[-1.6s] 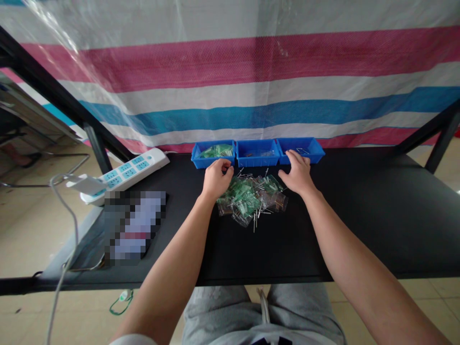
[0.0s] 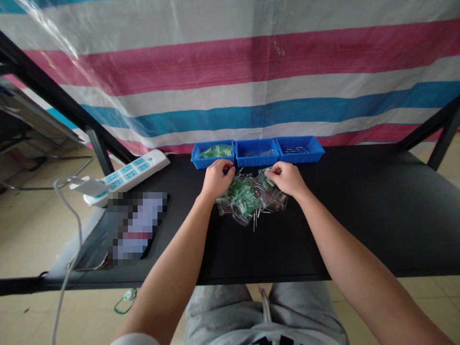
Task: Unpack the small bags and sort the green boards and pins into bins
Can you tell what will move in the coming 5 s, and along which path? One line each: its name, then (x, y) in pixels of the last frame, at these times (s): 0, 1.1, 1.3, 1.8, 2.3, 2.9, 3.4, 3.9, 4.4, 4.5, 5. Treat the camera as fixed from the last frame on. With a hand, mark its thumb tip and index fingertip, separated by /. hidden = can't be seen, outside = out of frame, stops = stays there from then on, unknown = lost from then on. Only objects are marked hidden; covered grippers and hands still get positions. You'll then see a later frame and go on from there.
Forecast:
small clear bag of green boards: (267, 178) (259, 166) (258, 165) (200, 145) (206, 151) (208, 151) (208, 151) (208, 151) hidden hidden hidden
small clear bag of green boards: hidden hidden hidden hidden (234, 185) (234, 185) (235, 181) (248, 172) (256, 170) (255, 171) (261, 174)
left hand: (232, 169)/(234, 167) (252, 175)/(251, 163) (253, 174)/(256, 172) (215, 162)/(202, 147) (219, 168)/(210, 154) (235, 179)/(239, 176) (240, 182)/(240, 172) (248, 167)/(239, 167) (252, 174)/(250, 170) (251, 174)/(250, 172) (246, 176)/(254, 179)
right hand: (265, 172)/(273, 176) (258, 172)/(262, 162) (260, 169)/(267, 156) (262, 171)/(266, 158) (262, 175)/(262, 171) (267, 172)/(266, 175) (265, 175)/(265, 179) (254, 179)/(254, 175) (259, 173)/(259, 173) (260, 175)/(258, 170) (276, 182)/(263, 165)

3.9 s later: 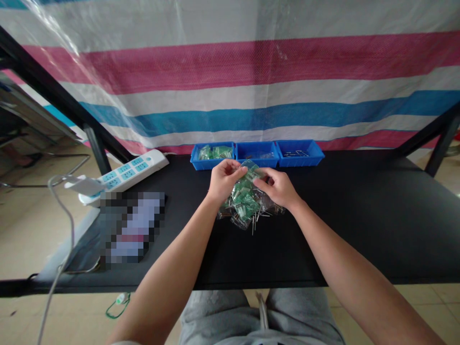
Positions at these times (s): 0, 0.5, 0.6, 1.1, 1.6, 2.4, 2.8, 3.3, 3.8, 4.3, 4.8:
small clear bag of green boards: (248, 174) (256, 172) (255, 174) (261, 177) (260, 173) (260, 166) (244, 153) (201, 152) (204, 153) (207, 152) hidden
left hand: (248, 169)/(239, 169) (252, 176)/(250, 172) (250, 176)/(250, 174) (246, 179)/(253, 181) (253, 178)/(252, 172) (251, 185)/(261, 169) (245, 175)/(247, 157) (215, 166)/(203, 149) (219, 171)/(207, 156) (216, 167)/(206, 152) (240, 187)/(241, 184)
right hand: (253, 181)/(253, 177) (259, 176)/(258, 176) (260, 178)/(258, 173) (275, 185)/(263, 168) (261, 177)/(260, 176) (264, 169)/(266, 172) (271, 163)/(269, 166) (269, 164)/(268, 169) (265, 168)/(264, 173) (267, 168)/(266, 173) (262, 178)/(263, 182)

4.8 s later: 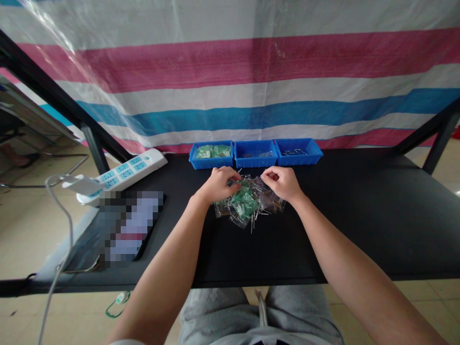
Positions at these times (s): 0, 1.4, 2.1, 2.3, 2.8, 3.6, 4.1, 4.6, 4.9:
small clear bag of green boards: (240, 191) (254, 170) (259, 179) (257, 173) (219, 147) (210, 151) (210, 151) hidden hidden
left hand: (239, 186)/(240, 183) (250, 175)/(247, 174) (248, 177)/(254, 169) (252, 175)/(251, 170) (223, 160)/(222, 153) (213, 165)/(202, 153) (214, 166)/(205, 153) (218, 167)/(208, 154) (236, 177)/(233, 172)
right hand: (261, 177)/(262, 181) (262, 168)/(259, 166) (273, 172)/(261, 171) (263, 174)/(262, 178) (261, 171)/(261, 180) (257, 177)/(259, 186) (261, 174)/(263, 182) stops

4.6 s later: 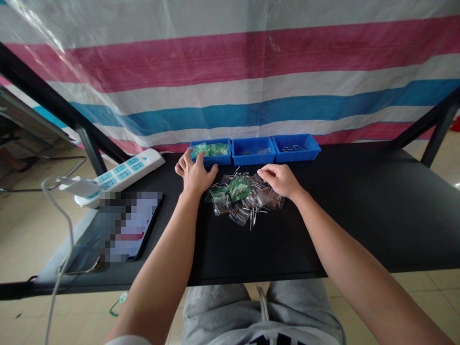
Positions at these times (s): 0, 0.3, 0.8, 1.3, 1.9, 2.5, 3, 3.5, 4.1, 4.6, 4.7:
small clear bag of green boards: (239, 187) (239, 187) (239, 183) (246, 173) (254, 170) (253, 176) (254, 163) (254, 163) (199, 151) stops
left hand: (215, 166)/(205, 153) (234, 175)/(231, 170) (242, 191)/(238, 177) (250, 178)/(243, 168) (246, 172)/(244, 172) (240, 176)/(246, 180) (250, 172)/(244, 176) (250, 172)/(236, 153) (202, 157)/(203, 155) (196, 159)/(190, 146) (199, 159)/(191, 147)
right hand: (258, 172)/(260, 179) (258, 172)/(259, 178) (258, 173)/(259, 178) (251, 179)/(250, 174) (260, 173)/(255, 166) (263, 178)/(254, 167) (258, 170)/(258, 175) (258, 166)/(263, 179) (258, 167)/(256, 169) (255, 171)/(253, 173) (254, 172)/(253, 173)

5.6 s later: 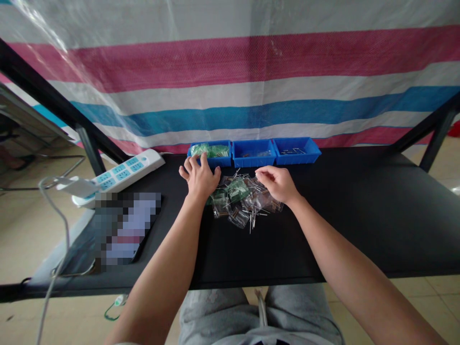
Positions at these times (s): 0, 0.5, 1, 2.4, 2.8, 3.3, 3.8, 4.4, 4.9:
small clear bag of green boards: (238, 191) (238, 191) (237, 186) (255, 174) (255, 173) (253, 175) (255, 178) (256, 175) (234, 161)
left hand: (218, 168)/(206, 154) (216, 168)/(207, 155) (242, 191)/(237, 181) (255, 176)/(250, 174) (252, 178)/(251, 175) (243, 175)/(248, 177) (240, 177)/(248, 180) (255, 177)/(251, 166) (231, 163)/(229, 161)
right hand: (256, 175)/(254, 177) (255, 176)/(254, 179) (257, 174)/(256, 179) (258, 171)/(260, 178) (258, 169)/(256, 170) (264, 174)/(258, 175) (260, 185)/(252, 167) (256, 173)/(262, 187) (258, 170)/(257, 179)

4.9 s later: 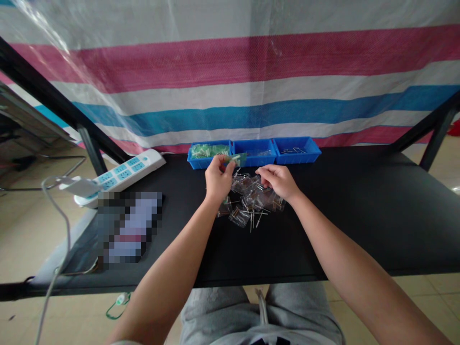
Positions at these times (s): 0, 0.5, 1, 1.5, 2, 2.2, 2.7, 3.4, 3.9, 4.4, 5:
small clear bag of green boards: (234, 160) (202, 152) (209, 149) (210, 150) (210, 150) (210, 150) (210, 150) hidden hidden hidden hidden
left hand: (232, 163)/(229, 161) (207, 156)/(208, 152) (220, 167)/(219, 149) (223, 163)/(214, 147) (226, 166)/(217, 149) (231, 171)/(224, 150) (229, 172)/(226, 153) (242, 181)/(247, 178) (245, 175)/(244, 184) (246, 175)/(246, 178) (247, 177)/(247, 176)
right hand: (258, 169)/(258, 179) (257, 171)/(257, 181) (253, 177)/(253, 183) (251, 180)/(251, 184) (255, 176)/(253, 181) (255, 176)/(253, 181) (258, 171)/(256, 179) (258, 181)/(255, 182) (257, 176)/(256, 180) (254, 175)/(254, 175) (258, 171)/(259, 182)

